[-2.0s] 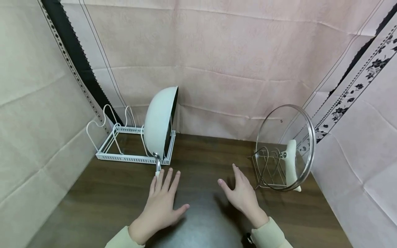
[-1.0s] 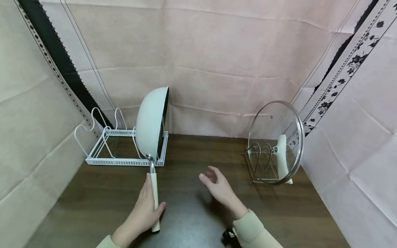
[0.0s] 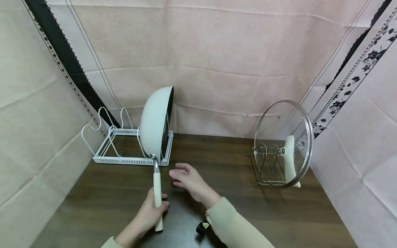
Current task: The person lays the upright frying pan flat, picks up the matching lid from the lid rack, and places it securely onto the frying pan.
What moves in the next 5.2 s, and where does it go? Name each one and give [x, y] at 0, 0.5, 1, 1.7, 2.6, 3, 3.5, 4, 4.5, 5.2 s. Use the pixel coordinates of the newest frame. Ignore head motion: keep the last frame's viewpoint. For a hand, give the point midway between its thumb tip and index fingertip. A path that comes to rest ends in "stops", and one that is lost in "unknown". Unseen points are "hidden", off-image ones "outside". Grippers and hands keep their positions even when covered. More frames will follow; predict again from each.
white frying pan with dark interior: [157, 124] [157, 124] [157, 124] [157, 124] [160, 107] [164, 100] [189, 104] [198, 115] [198, 121] [198, 123]
left hand: [163, 195] [165, 197] [166, 198] [164, 196] [163, 188] [166, 186] [179, 193] [190, 199] [192, 204] [194, 210]
right hand: [171, 168] [153, 171] [147, 171] [148, 171] [147, 166] [148, 166] [164, 169] [176, 167] [181, 168] [181, 169]

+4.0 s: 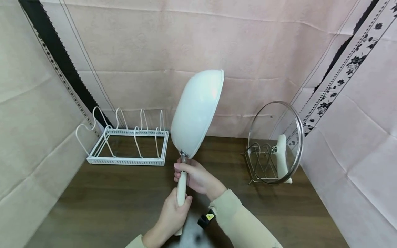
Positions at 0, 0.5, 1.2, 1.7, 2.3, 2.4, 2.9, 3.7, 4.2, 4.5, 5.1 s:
white frying pan with dark interior: [196, 115] [196, 121] [196, 122] [199, 121] [200, 124] [202, 123] [204, 126] [203, 130] [202, 133] [201, 135] [200, 140]
left hand: [188, 197] [190, 201] [192, 208] [193, 209] [191, 201] [191, 200] [189, 198] [189, 200] [187, 203] stops
right hand: [175, 166] [179, 167] [180, 168] [182, 170] [181, 172] [181, 171] [181, 170] [180, 171] [179, 173] stops

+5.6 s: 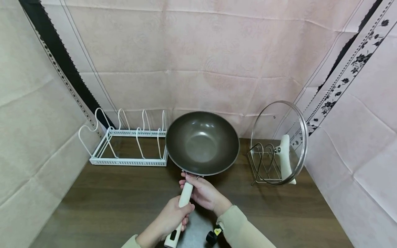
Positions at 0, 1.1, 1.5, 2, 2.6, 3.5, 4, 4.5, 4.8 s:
white frying pan with dark interior: [202, 143] [204, 148] [201, 148] [201, 149] [207, 154] [210, 156] [210, 155] [209, 158] [208, 162]
left hand: [192, 206] [183, 211] [181, 212] [177, 214] [171, 217] [160, 196] [163, 189] [161, 189] [157, 189]
right hand: [182, 176] [187, 185] [203, 177] [223, 160] [234, 159] [236, 168] [236, 168] [233, 170] [234, 173]

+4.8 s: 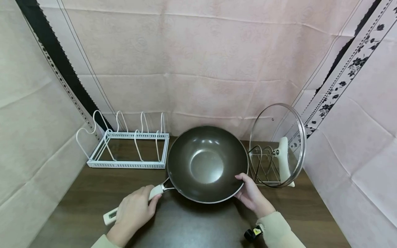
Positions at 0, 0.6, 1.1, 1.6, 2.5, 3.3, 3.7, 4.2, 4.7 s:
white frying pan with dark interior: [207, 165] [206, 181] [204, 186] [203, 184] [203, 197] [198, 198] [198, 196] stops
left hand: [155, 192] [144, 193] [142, 190] [144, 187] [142, 188] [139, 189] [138, 189] [139, 186] [140, 185]
right hand: [233, 175] [236, 179] [240, 181] [238, 181] [237, 181] [235, 181] [234, 178] stops

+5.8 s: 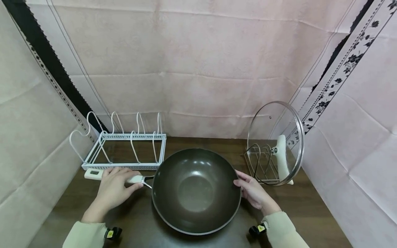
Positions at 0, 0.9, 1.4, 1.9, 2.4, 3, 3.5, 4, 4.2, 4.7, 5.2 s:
left hand: [139, 180] [141, 178] [142, 175] [153, 171] [168, 171] [181, 172] [190, 171] [202, 165] [207, 164] [223, 156] [242, 152]
right hand: [232, 176] [232, 175] [237, 178] [253, 189] [280, 190] [293, 172] [288, 162] [285, 160] [285, 159] [283, 159] [279, 161]

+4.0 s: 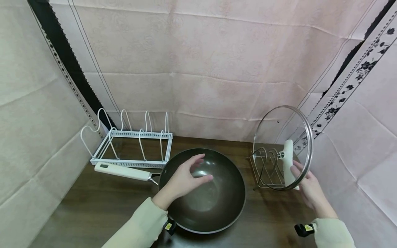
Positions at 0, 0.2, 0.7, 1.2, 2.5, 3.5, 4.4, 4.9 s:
glass lid with white handle: [283, 148] [283, 148] [283, 148] [283, 148] [283, 147] [284, 146] [299, 145] [301, 144]
left hand: [208, 166] [213, 165] [229, 157] [248, 154] [267, 158] [265, 158] [263, 160] [250, 161]
right hand: [291, 165] [291, 164] [289, 164] [285, 165] [282, 155] [284, 153] [295, 154] [297, 153]

